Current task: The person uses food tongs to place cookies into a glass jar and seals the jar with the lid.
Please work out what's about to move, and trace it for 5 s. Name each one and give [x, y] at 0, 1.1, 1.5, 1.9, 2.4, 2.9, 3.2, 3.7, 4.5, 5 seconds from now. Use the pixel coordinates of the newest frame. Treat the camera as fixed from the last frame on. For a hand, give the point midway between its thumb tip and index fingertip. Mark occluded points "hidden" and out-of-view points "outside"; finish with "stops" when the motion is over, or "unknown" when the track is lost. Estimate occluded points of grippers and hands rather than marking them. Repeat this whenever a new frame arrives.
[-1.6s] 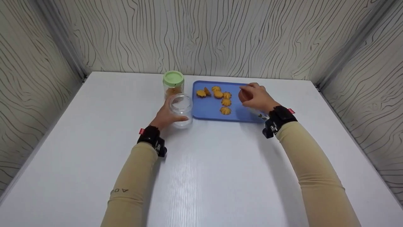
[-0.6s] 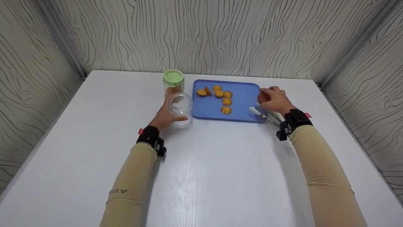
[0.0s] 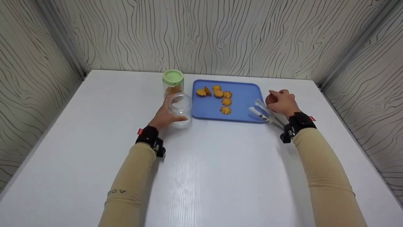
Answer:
reddish-brown round lid: [272, 100] [278, 108] [278, 111] hidden hidden hidden [280, 114] stops
white food tongs: [266, 114] [266, 114] [266, 114] [265, 113] [265, 113] [264, 108] [255, 111] [240, 114] [236, 112] [236, 110]
right hand: [274, 104] [281, 109] [281, 110] [271, 118] [272, 122] [271, 118] [261, 119] [247, 121] [242, 118] [244, 116]

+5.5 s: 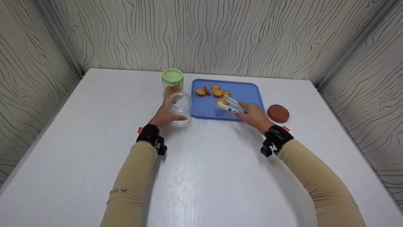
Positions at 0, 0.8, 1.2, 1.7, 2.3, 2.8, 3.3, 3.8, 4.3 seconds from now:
white food tongs: [233, 106] [210, 98] [197, 101] [210, 98] [232, 101] [236, 104] stops
golden flower-shaped cookie: [221, 101] [196, 94] [183, 97] [179, 115] stops
right hand: [240, 113] [219, 106] [205, 108] [217, 106] [238, 108] [245, 112] [242, 112] stops

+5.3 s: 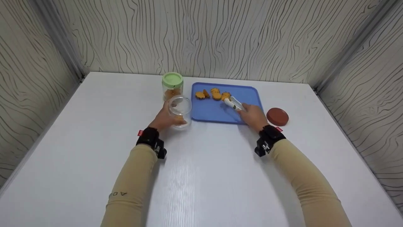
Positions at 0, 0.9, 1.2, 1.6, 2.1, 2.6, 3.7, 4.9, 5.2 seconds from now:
white food tongs: [236, 105] [221, 102] [213, 102] [202, 105] [205, 104] [222, 108] [237, 103] [232, 100] [232, 99]
golden flower-shaped cookie: [225, 98] [205, 95] [197, 96] [184, 99] [179, 109] stops
right hand: [244, 112] [230, 110] [222, 110] [211, 111] [213, 112] [231, 114] [245, 110] [240, 109] [240, 109]

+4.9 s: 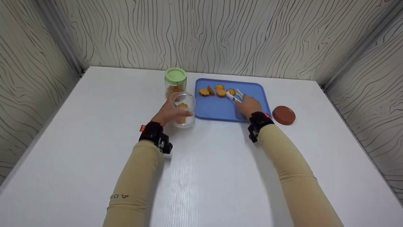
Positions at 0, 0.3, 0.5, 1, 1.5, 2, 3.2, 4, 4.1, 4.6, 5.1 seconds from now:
white food tongs: [237, 98] [237, 96] [236, 96] [238, 100] [242, 107] [244, 105] [237, 101] [213, 100] [209, 100] [202, 102] [196, 105]
golden flower-shaped cookie: [231, 92] [232, 92] [231, 92] [232, 95] [233, 101] [232, 99] [222, 93] [195, 93] [191, 93] [184, 95] [178, 99]
right hand: [244, 107] [245, 106] [245, 107] [247, 112] [251, 117] [253, 114] [247, 110] [224, 110] [220, 110] [213, 111] [208, 113]

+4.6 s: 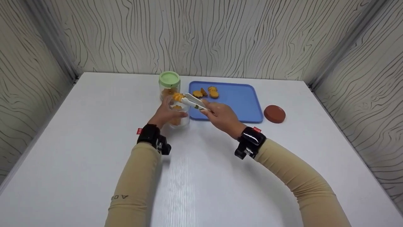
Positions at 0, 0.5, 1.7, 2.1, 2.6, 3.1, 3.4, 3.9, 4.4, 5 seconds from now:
white food tongs: [195, 103] [190, 106] [207, 105] [215, 108] [223, 104] [221, 102] [219, 101] [219, 99] [220, 101] [223, 105]
golden flower-shaped cookie: [178, 97] [173, 101] [183, 122] stops
right hand: [206, 111] [201, 114] [216, 113] [225, 115] [231, 111] [229, 112] [228, 110] [228, 110] [229, 113] [232, 117]

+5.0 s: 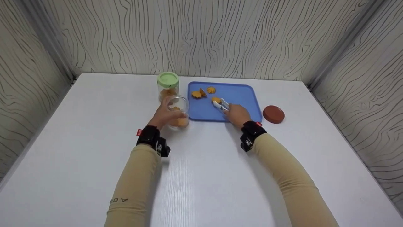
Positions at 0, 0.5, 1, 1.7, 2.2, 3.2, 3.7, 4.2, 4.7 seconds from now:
white food tongs: [222, 106] [224, 107] [229, 104] [235, 95] [235, 93] [221, 92] [215, 93] [209, 95] [203, 98]
golden round cookie: [216, 100] [217, 102] [222, 97] [226, 87] [226, 84] [210, 83] [204, 85] [195, 87] [190, 90]
right hand: [231, 118] [232, 120] [237, 112] [244, 103] [244, 101] [231, 100] [225, 101] [218, 103] [213, 105]

